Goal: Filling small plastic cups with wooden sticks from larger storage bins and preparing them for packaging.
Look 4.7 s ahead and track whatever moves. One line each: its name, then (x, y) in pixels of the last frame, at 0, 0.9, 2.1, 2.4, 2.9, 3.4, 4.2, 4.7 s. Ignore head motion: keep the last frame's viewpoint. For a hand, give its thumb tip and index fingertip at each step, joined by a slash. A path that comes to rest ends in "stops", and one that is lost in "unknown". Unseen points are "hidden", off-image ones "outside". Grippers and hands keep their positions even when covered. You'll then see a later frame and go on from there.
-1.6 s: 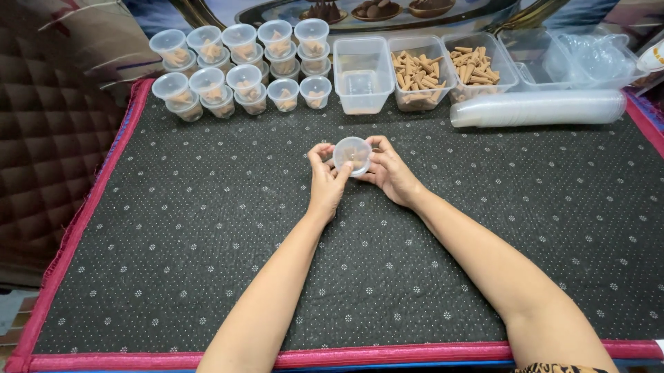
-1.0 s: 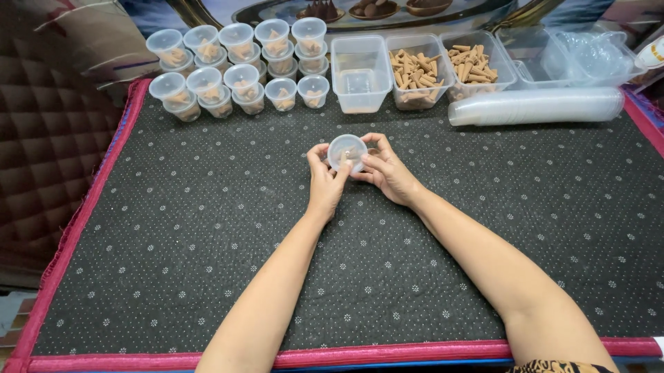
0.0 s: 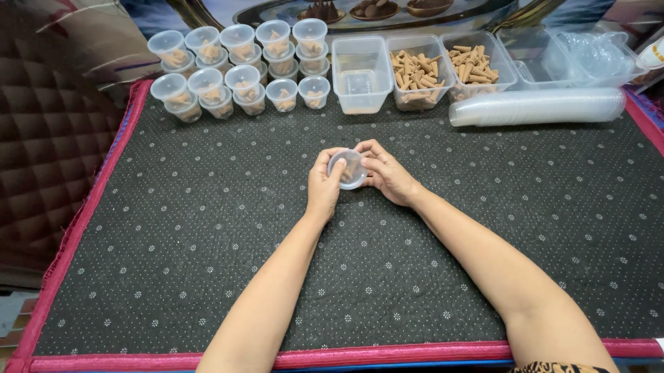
lidded clear cup of sticks: (348, 169) (349, 159) (343, 144) (312, 119) (281, 87) (279, 85) (278, 80) (278, 79)
left hand: (344, 161)/(347, 152) (345, 161)/(334, 148) (352, 158)/(324, 148) (316, 132)/(296, 121) (295, 112)/(264, 94) (300, 118)/(267, 101) (302, 121)/(274, 96) (301, 121)/(274, 95)
right hand: (359, 158)/(354, 151) (363, 151)/(359, 143) (353, 152)/(356, 139) (319, 123)/(325, 114) (296, 97)/(296, 83) (295, 104)/(299, 84) (286, 104)/(287, 86) (287, 106)/(288, 87)

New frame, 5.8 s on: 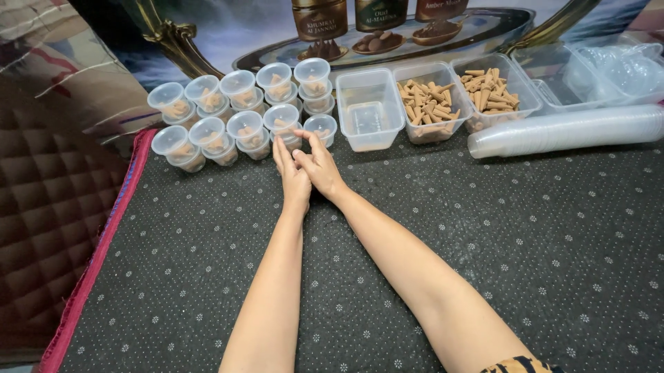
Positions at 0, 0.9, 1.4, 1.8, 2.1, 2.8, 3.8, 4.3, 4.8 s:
small clear plastic cup: hidden (487, 145) (495, 142) (468, 153) (414, 164) (406, 159) (412, 162) stops
left hand: (312, 163)/(280, 137) (420, 198)/(444, 177) (485, 161)/(492, 127) (460, 170)/(476, 134) (420, 175)/(402, 146) (426, 165)/(396, 151) (428, 175)/(401, 142) stops
right hand: (294, 151)/(293, 129) (533, 139)/(533, 112) (518, 142)/(513, 118) (516, 145)/(512, 123) (511, 143)/(506, 123) (415, 113)/(420, 114) (429, 101)/(429, 109) (431, 110)/(433, 117) (425, 136)/(420, 132)

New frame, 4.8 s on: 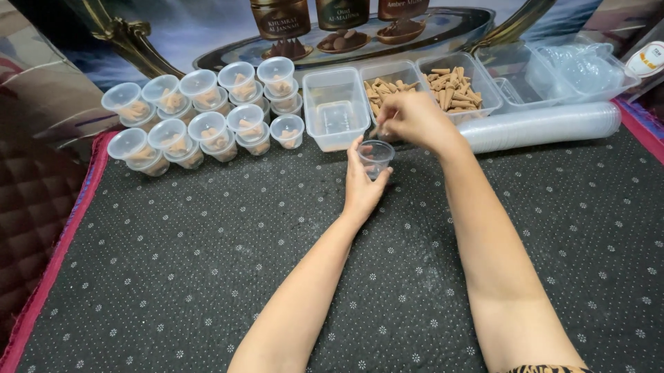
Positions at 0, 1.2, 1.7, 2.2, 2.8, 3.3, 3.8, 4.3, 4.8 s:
small brown wooden stick: (375, 132) (374, 163) (372, 164) hidden hidden hidden hidden hidden hidden
right hand: (385, 134)/(380, 130) (386, 129)/(391, 126) (385, 126)/(384, 125) (374, 149)/(371, 144) (391, 112)/(389, 111) (389, 108)/(402, 125) (386, 117)/(397, 126) (382, 118)/(392, 124) (395, 117)/(394, 113)

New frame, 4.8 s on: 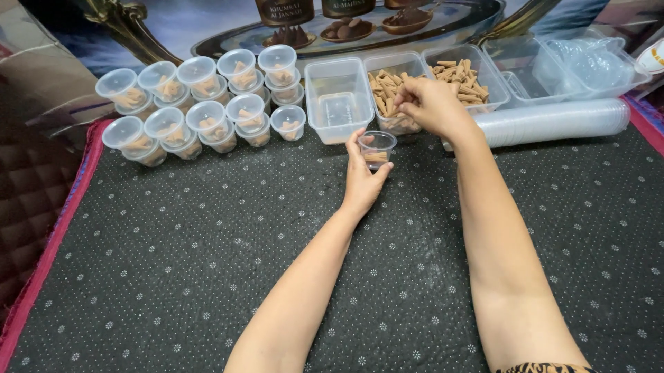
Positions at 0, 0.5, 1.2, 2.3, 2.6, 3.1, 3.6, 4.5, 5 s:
small brown wooden stick: (395, 111) (380, 143) hidden hidden hidden hidden hidden hidden hidden
small brown wooden stick: hidden hidden hidden (386, 103) (363, 139) hidden hidden hidden hidden
right hand: (400, 110)/(399, 106) (385, 152)/(385, 150) (389, 109)/(392, 116) (383, 111)/(379, 106) (370, 146)/(362, 140) (388, 111)/(387, 109) (556, 63)/(585, 35) (587, 75)/(619, 46) (602, 60)/(652, 35)

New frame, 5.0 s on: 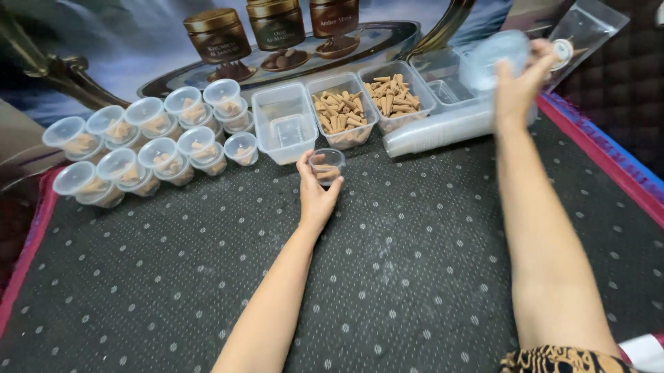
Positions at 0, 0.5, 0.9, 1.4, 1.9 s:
small clear plastic cup: (326, 167) (285, 231) (288, 240) (301, 246) (281, 246)
bunch of clear plastic lids: (495, 60) (337, 196) (323, 205) stops
clear round plastic lid: hidden hidden hidden (347, 188) (276, 236)
left hand: (340, 177)/(315, 151) (303, 244)/(266, 218) (304, 258)/(273, 223) (313, 262)/(284, 218) (298, 255)/(256, 214)
right hand: (502, 67)/(533, 44) (356, 172)/(375, 158) (360, 179)/(371, 159) (341, 176)/(338, 172) (282, 244)/(275, 238)

